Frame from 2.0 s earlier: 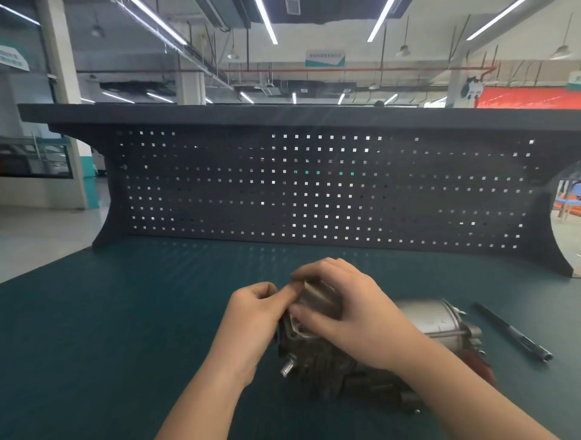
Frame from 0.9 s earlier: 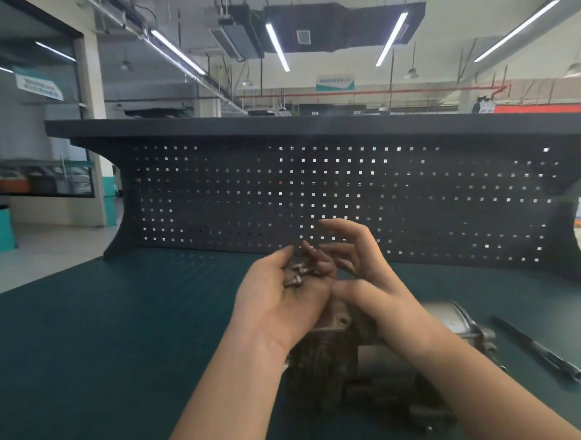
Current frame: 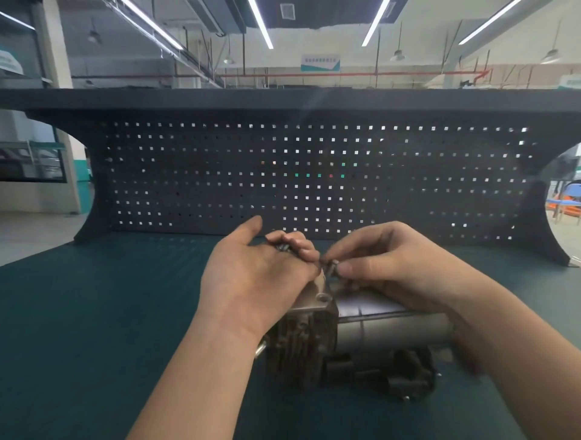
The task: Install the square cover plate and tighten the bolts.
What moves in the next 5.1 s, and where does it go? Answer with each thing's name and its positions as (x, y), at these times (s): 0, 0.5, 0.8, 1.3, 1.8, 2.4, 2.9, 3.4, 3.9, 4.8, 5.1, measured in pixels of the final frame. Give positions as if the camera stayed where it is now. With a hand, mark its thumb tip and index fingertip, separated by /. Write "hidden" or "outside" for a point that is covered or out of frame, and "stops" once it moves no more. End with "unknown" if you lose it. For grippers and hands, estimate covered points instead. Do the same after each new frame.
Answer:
square metal cover plate: (309, 296) (309, 296) (309, 296) (309, 296) (309, 296) (287, 284) stops
handful of steel bolts: (284, 248) (286, 251) (288, 251) (287, 250) (264, 241) (233, 298) stops
steel socket-head bolt: (332, 269) (328, 282) (327, 286) (327, 291) (325, 291) (326, 291) (324, 291) stops
left hand: (271, 219)/(275, 236) (265, 220)/(272, 237) (263, 220)/(270, 238) (265, 221)/(270, 238) (246, 208)/(242, 230) (290, 332)/(274, 259) (283, 326)/(276, 263) stops
right hand: (335, 276)/(324, 267) (330, 288)/(325, 274) (329, 291)/(324, 278) (327, 299)/(321, 284) (323, 306)/(319, 289) (323, 306)/(323, 287) (320, 308)/(315, 294) (321, 310)/(308, 294) (317, 313)/(320, 294) (322, 311)/(321, 298) (319, 303)/(309, 296)

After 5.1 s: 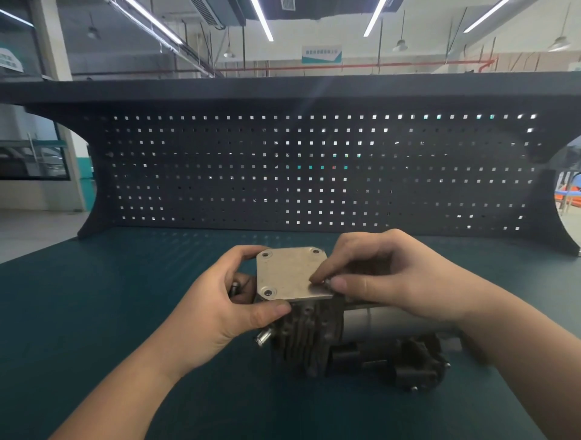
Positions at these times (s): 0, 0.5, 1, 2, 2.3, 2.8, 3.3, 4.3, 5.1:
handful of steel bolts: (234, 289) (234, 288) (234, 287) (235, 288) (234, 287) (204, 261) (213, 275) (230, 300) (230, 302)
steel socket-head bolt: hidden hidden hidden hidden hidden hidden hidden (266, 254) (264, 277)
left hand: (287, 316)/(278, 250) (287, 317)/(280, 253) (287, 314)/(278, 250) (288, 314)/(277, 249) (290, 316)/(278, 251) (133, 197)/(245, 200) (260, 180)/(282, 173) (288, 318)/(273, 248) (287, 320)/(277, 253)
right hand: (324, 291)/(314, 285) (326, 304)/(328, 283) (324, 302)/(313, 285) (323, 296)/(334, 288) (314, 195)/(317, 231) (261, 241)/(251, 236) (266, 239)/(253, 230) (269, 257)/(258, 245) (257, 285)/(247, 263)

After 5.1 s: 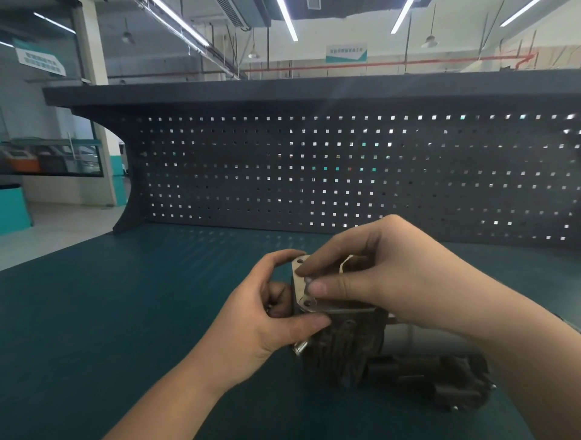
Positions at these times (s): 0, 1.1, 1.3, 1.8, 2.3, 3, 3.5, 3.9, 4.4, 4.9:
square metal cover plate: (329, 289) (308, 269) (307, 269) (305, 268) (304, 268) (300, 269) (303, 271) (304, 268) (304, 274) (303, 267)
steel socket-head bolt: (308, 286) (306, 297) (305, 298) (305, 299) (300, 296) hidden hidden (302, 298) (305, 294) (301, 298)
right hand: (299, 293)/(291, 271) (300, 297)/(282, 292) (299, 299)/(281, 290) (295, 315)/(279, 290) (295, 303)/(287, 302) (288, 308)/(299, 304) (286, 313)/(311, 304) (298, 305)/(280, 284) (289, 323)/(298, 296) (294, 308)/(284, 298)

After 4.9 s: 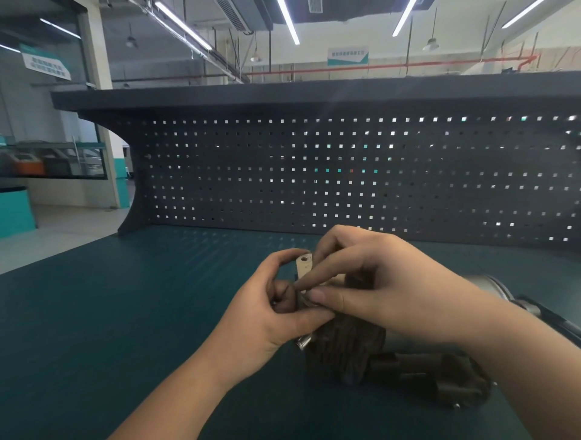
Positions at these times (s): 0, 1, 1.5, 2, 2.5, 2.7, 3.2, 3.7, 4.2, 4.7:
square metal cover plate: (307, 266) (317, 275) (331, 278) (315, 274) (328, 278) (322, 274) (340, 281) stops
left hand: (334, 319)/(317, 256) (332, 322)/(317, 257) (333, 321)/(320, 257) (333, 322)/(318, 257) (334, 320)/(319, 260) (332, 323)/(319, 258) (329, 301)/(299, 234) (329, 135)/(358, 200) (359, 133)/(363, 169) (345, 307)/(314, 234)
right hand: (298, 305)/(288, 295) (285, 310)/(316, 295) (297, 308)/(293, 294) (287, 307)/(316, 296) (290, 322)/(292, 290) (288, 306)/(309, 301) (376, 190)/(341, 205) (323, 241)/(319, 222) (342, 221)/(336, 217) (359, 214)/(350, 208)

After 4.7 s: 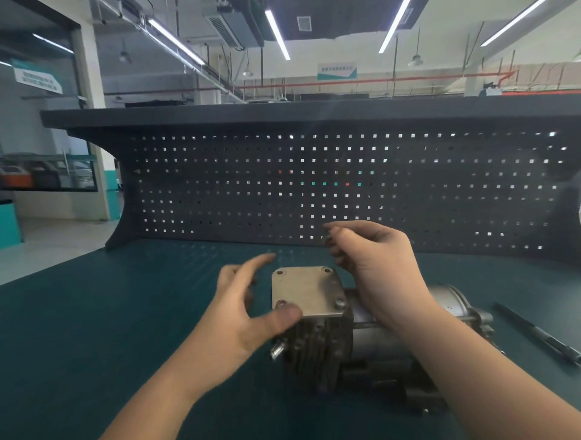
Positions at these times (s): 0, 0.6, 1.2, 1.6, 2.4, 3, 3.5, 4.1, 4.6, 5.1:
steel socket-head bolt: (329, 236) (332, 240) (327, 264) (326, 266) (325, 269) (324, 269) hidden hidden (324, 268) (325, 270)
left hand: (304, 318)/(286, 250) (315, 342)/(299, 274) (315, 332)/(299, 271) (306, 334)/(295, 273) (306, 330)/(295, 272) stops
right hand: (328, 231)/(319, 225) (331, 234)/(324, 237) (323, 257)/(315, 254) (322, 258)/(315, 258) (320, 268)/(326, 267) (318, 270)/(318, 267) (312, 270)/(329, 272) (309, 271)/(315, 255) (317, 269)/(321, 267) (325, 272)/(320, 261)

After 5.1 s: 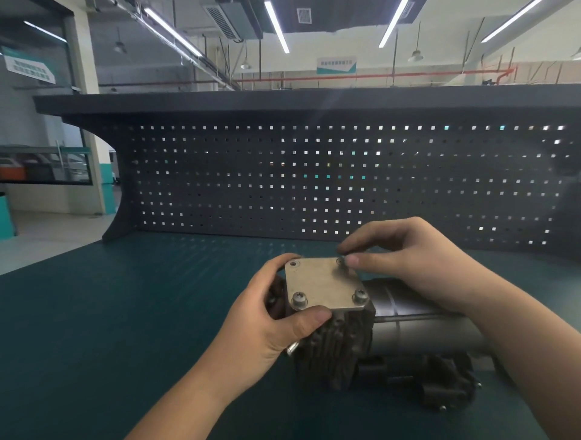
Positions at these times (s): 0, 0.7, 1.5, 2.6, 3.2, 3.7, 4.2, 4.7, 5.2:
right hand: (342, 263)/(337, 251) (336, 257)/(344, 260) (336, 258)/(338, 256) (327, 260)/(338, 250) (328, 261)/(351, 263) (334, 251)/(334, 246) (336, 257)/(342, 257) stops

